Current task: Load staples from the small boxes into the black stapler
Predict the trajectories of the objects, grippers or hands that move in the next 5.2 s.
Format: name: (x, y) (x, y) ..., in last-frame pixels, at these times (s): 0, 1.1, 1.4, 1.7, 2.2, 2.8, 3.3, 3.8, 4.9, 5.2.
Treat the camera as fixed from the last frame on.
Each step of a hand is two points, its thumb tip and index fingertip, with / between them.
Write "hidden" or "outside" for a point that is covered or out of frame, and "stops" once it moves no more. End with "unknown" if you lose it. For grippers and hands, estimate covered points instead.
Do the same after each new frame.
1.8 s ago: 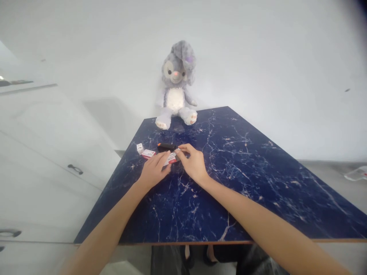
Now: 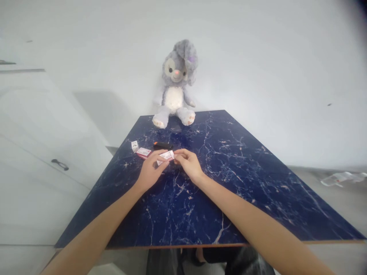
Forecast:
red and white staple box: (166, 157) (160, 159) (154, 157) (159, 163) (159, 163) (159, 163) (159, 163) (159, 163) (163, 162) (164, 162)
left hand: (167, 162)/(167, 162) (165, 160)/(164, 150) (157, 156)/(155, 147) (151, 148)/(151, 142) (158, 147)/(154, 139) (164, 153)/(156, 139) (161, 153)/(155, 142) (158, 153)/(152, 142) (167, 166)/(169, 166) (148, 155)/(152, 154)
right hand: (175, 155)/(174, 154) (175, 156)/(171, 152) (180, 158)/(184, 153) (181, 161)/(181, 159) (181, 160)/(180, 159) (176, 160)/(176, 140) (170, 155)/(170, 138) (171, 155)/(172, 141) (171, 166)/(170, 167) (170, 165)/(171, 166)

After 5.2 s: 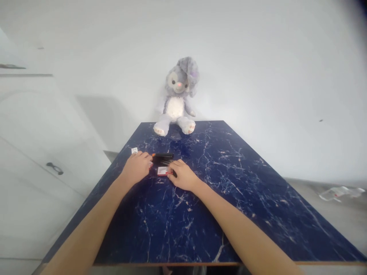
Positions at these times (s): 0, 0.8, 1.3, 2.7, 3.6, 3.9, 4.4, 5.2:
black stapler with orange tip: (163, 158) (163, 158) (163, 158) (166, 159) (169, 164) (170, 163) (170, 162) (172, 165)
red and white staple box: (164, 171) (164, 173) (175, 176) (193, 183) stops
red and white staple box: (147, 164) (152, 166) (164, 171) (166, 175) stops
red and white staple box: hidden (152, 171) (164, 177) (168, 180) stops
left hand: (148, 163)/(152, 162) (150, 171)/(153, 167) (165, 180)/(167, 171) (155, 157)/(157, 153) (158, 162)/(160, 165) (158, 162)/(160, 165) (160, 168)/(159, 164) (163, 163)/(163, 164)
right hand: (170, 174)/(171, 175) (171, 176)/(172, 176) (174, 181)/(175, 175) (174, 165)/(175, 160) (179, 169)/(179, 167) (180, 169)/(180, 167) (179, 170)/(181, 168) (183, 173)/(186, 171)

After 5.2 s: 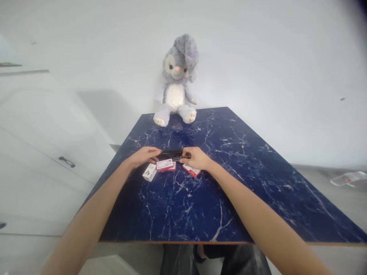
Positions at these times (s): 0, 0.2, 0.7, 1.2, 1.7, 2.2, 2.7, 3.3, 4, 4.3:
black stapler with orange tip: (171, 154) (170, 156) (171, 154) (172, 155) (181, 154) stops
red and white staple box: (165, 163) (165, 163) (165, 163) (165, 163) (163, 165) (172, 156) (169, 148) (165, 158) (178, 189) (174, 187)
red and white staple box: (167, 168) (167, 168) (167, 168) (167, 168) (167, 168) (167, 168) (167, 168) (167, 168) (177, 153) (170, 154)
left hand: (162, 152)/(162, 154) (162, 153)/(163, 154) (161, 160)/(163, 152) (161, 159)/(162, 152) (154, 148)/(157, 147) (168, 164)/(171, 156) (169, 156)/(167, 147) (170, 158)/(169, 148) (180, 175)/(180, 177) (161, 150)/(169, 147)
right hand: (182, 161)/(185, 159) (183, 161)/(185, 159) (182, 161)/(185, 160) (192, 159)/(192, 158) (167, 173)/(163, 168) (175, 165)/(173, 153) (174, 158)/(171, 141) (171, 173)/(166, 145) (184, 158)/(183, 151) (178, 161)/(175, 151)

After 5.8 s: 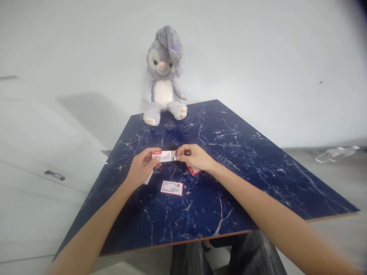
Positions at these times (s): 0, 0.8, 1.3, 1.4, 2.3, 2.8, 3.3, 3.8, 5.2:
red and white staple box: (163, 156) (155, 149) (162, 156) (163, 155) (154, 149) (153, 150) (153, 149) (157, 152) (151, 151)
left hand: (160, 157)/(160, 152) (150, 149)/(150, 143) (160, 154)/(160, 149) (159, 153)/(159, 148) (149, 147)/(150, 143) (146, 146)/(147, 142) (145, 145)/(146, 141) (151, 149)/(151, 144) (145, 147)/(146, 143)
right hand: (177, 158)/(177, 157) (173, 156)/(170, 154) (173, 154)/(171, 155) (173, 154)/(170, 155) (187, 141)/(187, 140) (186, 144)/(189, 143) (187, 143)/(189, 143) (188, 141)/(188, 142) (183, 150)/(182, 147)

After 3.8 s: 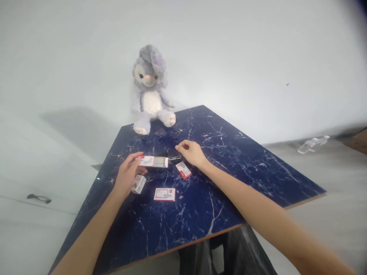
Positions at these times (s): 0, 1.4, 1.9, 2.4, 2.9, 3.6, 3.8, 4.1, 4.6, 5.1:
red and white staple box: (149, 161) (143, 160) (145, 160) (146, 162) (148, 161) (148, 166) (150, 164) (147, 166) (149, 167) (148, 173)
left hand: (143, 158)/(143, 154) (137, 157)/(138, 153) (136, 157)/(138, 154) (138, 158)/(140, 155) (149, 163)/(144, 158) (154, 165)/(150, 159) (152, 165)/(149, 161) (152, 165)/(148, 162) (154, 169)/(151, 164) (155, 169)/(153, 167)
right hand: (178, 147)/(178, 148) (175, 156)/(173, 153) (175, 160)/(173, 159) (176, 160)/(174, 159) (164, 154)/(163, 154) (155, 172)/(152, 157) (157, 165)/(155, 162) (157, 168)/(156, 163) (159, 163)/(157, 165) (161, 163)/(159, 169)

